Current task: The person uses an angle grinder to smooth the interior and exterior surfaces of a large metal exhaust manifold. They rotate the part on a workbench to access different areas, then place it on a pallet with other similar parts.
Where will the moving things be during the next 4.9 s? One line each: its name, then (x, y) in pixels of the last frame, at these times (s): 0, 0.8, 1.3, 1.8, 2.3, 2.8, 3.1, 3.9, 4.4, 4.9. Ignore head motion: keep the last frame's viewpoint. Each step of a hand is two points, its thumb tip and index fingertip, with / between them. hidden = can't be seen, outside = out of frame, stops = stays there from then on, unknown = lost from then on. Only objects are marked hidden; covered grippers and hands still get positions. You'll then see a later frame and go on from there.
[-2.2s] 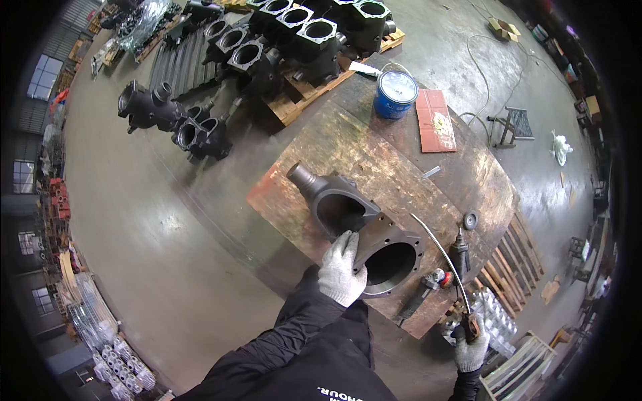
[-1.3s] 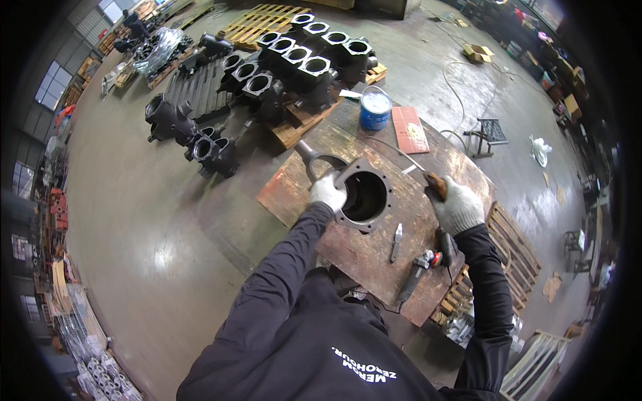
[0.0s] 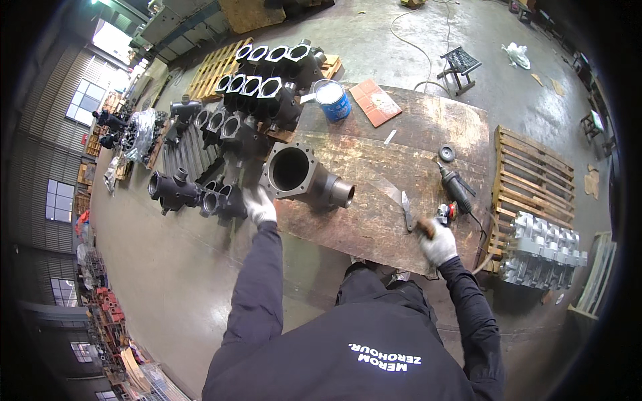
orange air blow gun with long nozzle: (423, 227) (410, 245) (411, 251) (394, 262) (460, 214) (445, 136) (423, 129) (418, 143) stops
angle grinder with red wire cup brush: (443, 217) (443, 217) (443, 217) (443, 217) (443, 217) (443, 217) (443, 217) (439, 234) (442, 238) (376, 227)
left hand: (261, 186)/(245, 187) (303, 292)/(293, 288) (283, 303)/(277, 304) (281, 280)/(274, 282) (284, 307)/(280, 309) (292, 219)/(279, 192) (296, 209)/(286, 196) (296, 207)/(284, 193) (311, 204)/(295, 185) (378, 283)/(375, 258)
right hand: (415, 229)/(421, 220) (407, 252)/(416, 248) (408, 257)/(414, 249) (395, 272)/(406, 260) (470, 228)/(475, 211) (457, 143)/(450, 126) (432, 138)/(428, 120) (432, 254)/(457, 255) (433, 252)/(439, 243) (392, 245)/(368, 225)

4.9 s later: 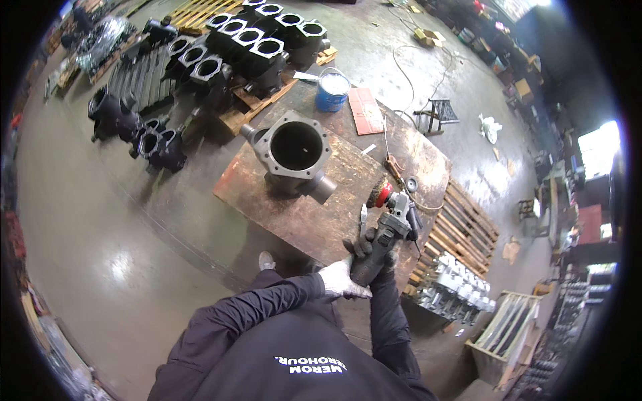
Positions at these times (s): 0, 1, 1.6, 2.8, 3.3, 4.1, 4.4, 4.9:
angle grinder with red wire cup brush: (382, 239) (396, 284) (363, 219) (320, 200) (296, 188) (295, 177) (292, 165) (299, 152)
left hand: (369, 291)/(356, 264) (212, 275)/(207, 268) (369, 270)/(349, 243) (333, 244)/(333, 235) (322, 226)/(320, 218) (324, 212)/(320, 202) (326, 196)/(320, 185) (334, 177)/(325, 171)
right hand: (394, 259)/(371, 234) (408, 275)/(414, 260) (347, 219)/(384, 190) (305, 184)/(344, 171) (281, 178)/(316, 157) (277, 172)/(310, 148) (273, 163)/(301, 135) (278, 152)/(299, 124)

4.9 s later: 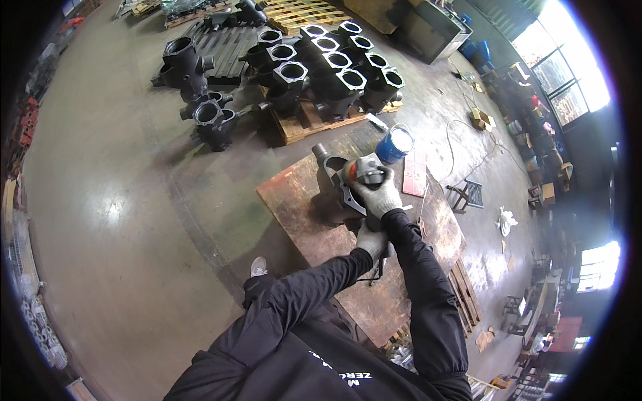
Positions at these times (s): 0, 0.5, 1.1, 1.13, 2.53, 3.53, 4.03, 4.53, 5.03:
angle grinder with red wire cup brush: (371, 192) (375, 183) (371, 188) (371, 186) (404, 198) (405, 201) (405, 218) (402, 226) (391, 231)
left hand: (388, 224)/(380, 215) (395, 213)/(388, 206) (394, 216)/(388, 210) (393, 217)/(386, 210) (405, 231)/(405, 230) (413, 235)/(409, 230) (417, 253)/(407, 243) (413, 259)/(405, 250) (401, 268)/(391, 258)
right hand: (354, 184)/(378, 168) (362, 172)/(385, 159) (360, 179)/(382, 162) (358, 180)/(380, 163) (394, 182)/(418, 182) (393, 185)/(415, 180) (396, 206)/(416, 198) (392, 219)/(414, 208) (384, 221)/(406, 213)

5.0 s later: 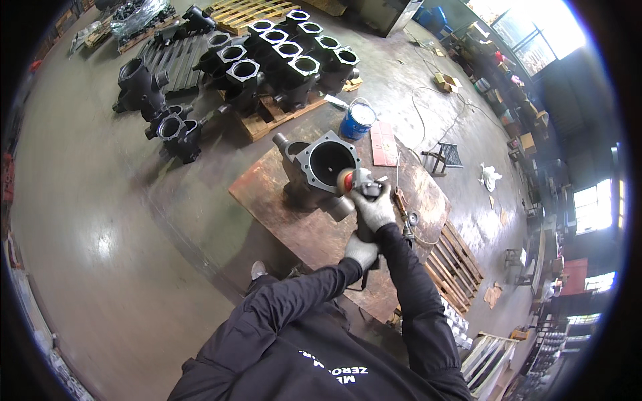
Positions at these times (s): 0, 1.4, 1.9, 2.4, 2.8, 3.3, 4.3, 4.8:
angle grinder with red wire cup brush: (364, 205) (351, 210) (345, 209) (329, 196) (364, 190) (330, 180) (331, 175) (339, 176)
left hand: (381, 239)/(371, 231) (349, 254)/(345, 245) (350, 244)/(352, 235) (341, 231)/(339, 226) (375, 222)/(372, 217) (345, 205)/(342, 201) (347, 201)/(343, 200) (353, 212)/(349, 203)
right hand: (353, 195)/(376, 184) (343, 198)/(369, 194) (332, 197)/(362, 186) (315, 186)/(344, 172) (351, 176)/(377, 168) (317, 173)/(342, 155) (323, 180)/(346, 153) (330, 182)/(357, 156)

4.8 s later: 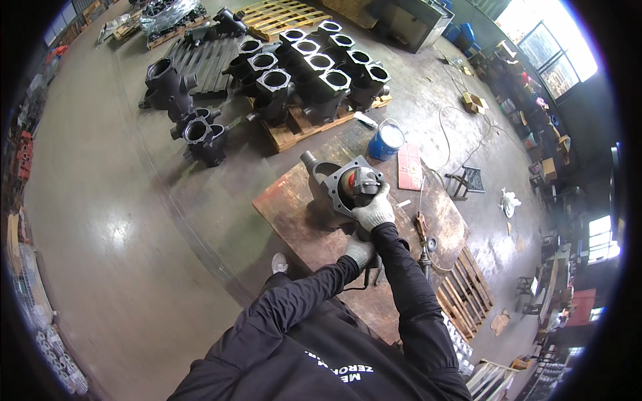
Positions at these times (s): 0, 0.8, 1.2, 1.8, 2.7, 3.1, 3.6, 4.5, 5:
angle grinder with red wire cup brush: (364, 202) (371, 204) (372, 203) (374, 203) (377, 206) (382, 208) (380, 210) (383, 214) (374, 219)
left hand: (375, 237)/(371, 227) (384, 244)/(380, 229) (383, 238)/(378, 231) (387, 237)/(385, 230) (394, 242)/(384, 236) (398, 245)/(388, 234) (397, 247)/(388, 235) (399, 252)/(387, 238) (388, 254)/(379, 241)
right hand: (356, 208)/(384, 183) (358, 212)/(389, 186) (360, 211)/(387, 187) (363, 209)/(390, 186) (367, 213)/(392, 189) (370, 213)/(398, 188) (362, 215)/(400, 194) (369, 219)/(402, 194) (360, 223)/(397, 200)

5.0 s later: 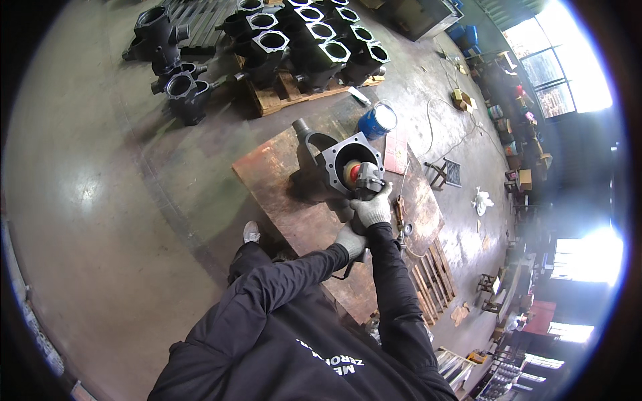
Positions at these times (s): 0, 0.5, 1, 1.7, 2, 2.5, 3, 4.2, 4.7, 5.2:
angle grinder with red wire cup brush: (364, 198) (362, 200) (359, 200) (356, 197) (353, 190) (338, 180) (333, 179) (335, 174) (340, 174) (342, 174)
left hand: (374, 236)/(364, 221) (371, 242)/(363, 226) (369, 240)/(360, 226) (367, 234)/(364, 221) (362, 224)/(359, 217) (337, 215)/(344, 212) (334, 227)/(339, 214) (331, 208)/(336, 202) (337, 208)/(343, 202) (336, 203)/(342, 200)
right hand: (352, 201)/(390, 183) (351, 204)/(386, 185) (345, 205)/(379, 186) (345, 203)/(379, 180) (344, 198)/(375, 172) (339, 189)/(362, 165) (338, 187)/(357, 168) (337, 182)/(361, 163) stops

